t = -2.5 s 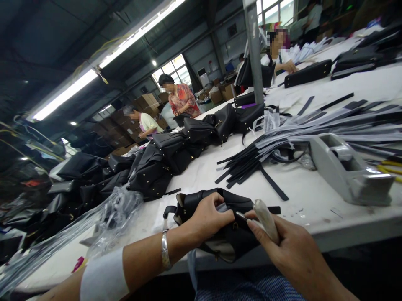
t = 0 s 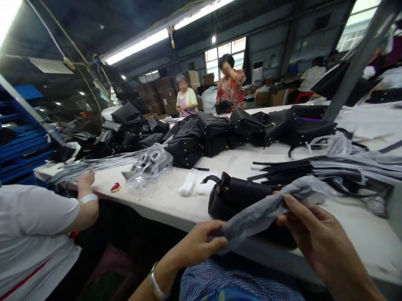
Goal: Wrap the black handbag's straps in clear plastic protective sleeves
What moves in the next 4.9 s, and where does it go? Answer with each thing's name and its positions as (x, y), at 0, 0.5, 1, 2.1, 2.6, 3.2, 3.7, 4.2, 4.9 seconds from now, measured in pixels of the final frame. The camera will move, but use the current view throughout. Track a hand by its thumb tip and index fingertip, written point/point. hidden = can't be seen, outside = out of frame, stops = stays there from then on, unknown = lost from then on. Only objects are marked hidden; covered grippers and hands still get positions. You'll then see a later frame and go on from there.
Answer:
black handbag: (242, 201) (242, 201) (242, 201) (259, 209) (248, 206) (255, 210) (260, 212) (263, 211) (263, 216)
black strap in clear plastic sleeve: (264, 213) (224, 215) (241, 169) hidden (233, 173) (237, 164) (317, 141) (299, 152) (291, 162)
left hand: (230, 236)/(235, 234) (198, 231)/(201, 225) (179, 171)/(187, 172) (200, 184)/(201, 181) (201, 169)/(202, 159) (245, 172)/(244, 169) (267, 177)/(269, 177) (265, 180)/(270, 181) (267, 170)/(275, 168)

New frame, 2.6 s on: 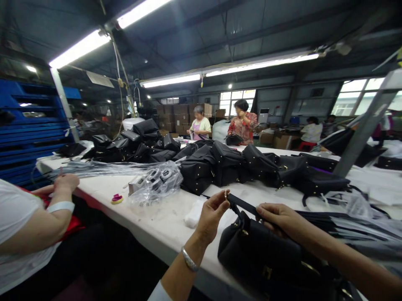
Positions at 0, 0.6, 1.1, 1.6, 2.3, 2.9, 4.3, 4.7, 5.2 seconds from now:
black handbag: (267, 259) (276, 267) (281, 271) (285, 271) (284, 278) (284, 279) (288, 281) (286, 281) (279, 274)
black strap in clear plastic sleeve: (264, 216) (270, 207) (362, 204) (339, 210) (331, 218) (379, 221) (286, 233) (268, 225) (254, 225)
left hand: (229, 202)/(228, 192) (279, 218)/(277, 214) (308, 230)/(306, 230) (300, 232)/(304, 234) (306, 221)/(310, 220) (303, 223)/(300, 218) (285, 241)/(277, 218) (251, 222)/(247, 213) (204, 234)/(202, 231)
right hand: (254, 208)/(262, 223) (258, 204)/(252, 191) outside/(366, 165) (310, 212)/(300, 215) (334, 210)/(327, 211) (331, 214)/(318, 209) (276, 220)/(297, 237) (274, 233)/(274, 227) (268, 226)/(263, 220)

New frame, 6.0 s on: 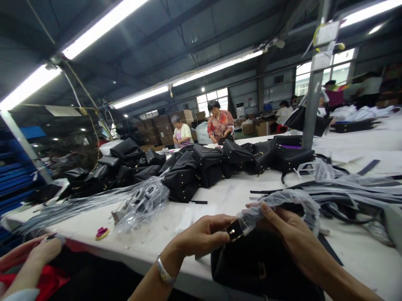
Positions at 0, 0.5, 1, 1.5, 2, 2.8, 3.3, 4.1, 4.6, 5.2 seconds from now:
black handbag: (264, 266) (255, 247) (255, 245) (258, 259) (258, 259) (261, 255) (266, 255) (259, 260) (245, 258) (245, 255)
black strap in clear plastic sleeve: (283, 199) (284, 197) (281, 196) (285, 198) (283, 198) (258, 198) (279, 201) (290, 189) (284, 195) (276, 188)
left hand: (237, 237)/(248, 228) (240, 219)/(247, 223) (249, 215)/(244, 220) (240, 207)/(249, 201) (232, 222)/(236, 221) (212, 219)/(216, 219) (240, 209)/(249, 206) (243, 217)/(242, 211) (236, 217)/(241, 215) (230, 216)/(238, 213)
right hand: (258, 203)/(247, 205) (276, 192)/(264, 197) (269, 198)/(259, 202) (262, 202)/(252, 207) (257, 212)/(250, 197) (286, 215)/(294, 193) (300, 194)/(292, 180) (254, 212)/(246, 214) (233, 226)/(236, 214) (231, 223)/(240, 200)

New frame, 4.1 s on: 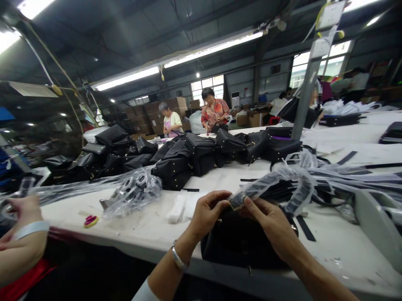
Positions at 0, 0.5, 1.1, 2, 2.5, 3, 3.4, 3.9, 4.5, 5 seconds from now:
black handbag: (245, 241) (232, 239) (232, 237) (236, 237) (234, 236) (235, 235) (234, 238) (234, 239) (222, 240) (230, 239)
black strap in clear plastic sleeve: (280, 176) (273, 181) (266, 174) (265, 170) (272, 174) (273, 176) (270, 179) (273, 185) (227, 194) (235, 207)
left hand: (233, 203)/(232, 197) (225, 202)/(230, 201) (220, 202)/(228, 199) (217, 202)/(222, 205) (222, 199)/(223, 200) (223, 205)/(226, 204) (228, 212)/(225, 205) (227, 221)/(224, 206) (204, 187)/(213, 184) (232, 213)/(231, 201)
right hand: (243, 198)/(236, 200) (223, 211)/(226, 200) (220, 208)/(230, 187) (220, 208)/(226, 195) (223, 211)/(224, 206) (228, 210)/(225, 201) (232, 212)/(231, 209) (240, 205)/(229, 200) (219, 198)/(214, 193) (207, 180)/(215, 180)

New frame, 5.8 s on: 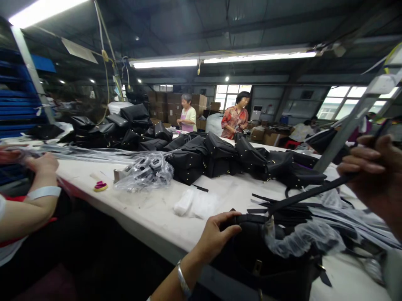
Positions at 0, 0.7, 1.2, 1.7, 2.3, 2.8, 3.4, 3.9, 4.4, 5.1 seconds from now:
black handbag: (267, 261) (264, 260) (264, 260) (260, 262) (255, 257) (266, 262) (278, 268) (280, 280) (282, 279) (287, 273)
black strap in clear plastic sleeve: (301, 237) (273, 257) (270, 255) (260, 258) (281, 262) (269, 263) (324, 220) (324, 206) (321, 203) (296, 196)
left hand: (242, 228)/(243, 216) (248, 235)/(242, 221) (246, 235)/(241, 222) (235, 230)/(239, 222) (180, 228)/(188, 226) (264, 249)/(258, 241) (246, 230)/(241, 219) (257, 229)/(252, 212) (252, 214)/(251, 227) (248, 199)/(249, 208)
right hand: (365, 138)/(358, 144) (246, 221)/(264, 236) (243, 221)/(259, 234) (243, 236)/(240, 224) (242, 229)/(231, 205) (277, 253)/(271, 250) (300, 211)/(279, 202) (278, 201)/(261, 190) (292, 188)/(274, 174) (325, 222)/(324, 207)

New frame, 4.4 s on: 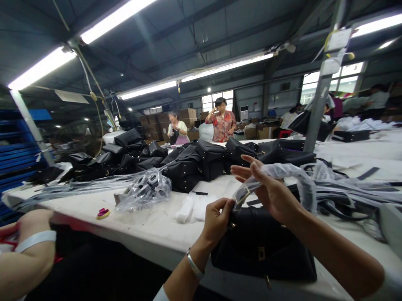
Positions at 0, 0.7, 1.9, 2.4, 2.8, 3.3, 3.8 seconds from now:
black strap in clear plastic sleeve: (280, 171) (263, 172) (269, 187) (272, 183) (266, 179) (267, 180) (269, 181)
left hand: (234, 198)/(239, 211) (225, 185)/(233, 194) (258, 251)/(254, 242) (255, 237)/(254, 237) (254, 235)/(253, 233) stops
right hand: (250, 164)/(242, 158) (287, 187)/(286, 175) (259, 235)/(255, 233) (263, 230)/(260, 235) (258, 222)/(264, 236) (261, 227)/(258, 227) (262, 236)/(257, 227)

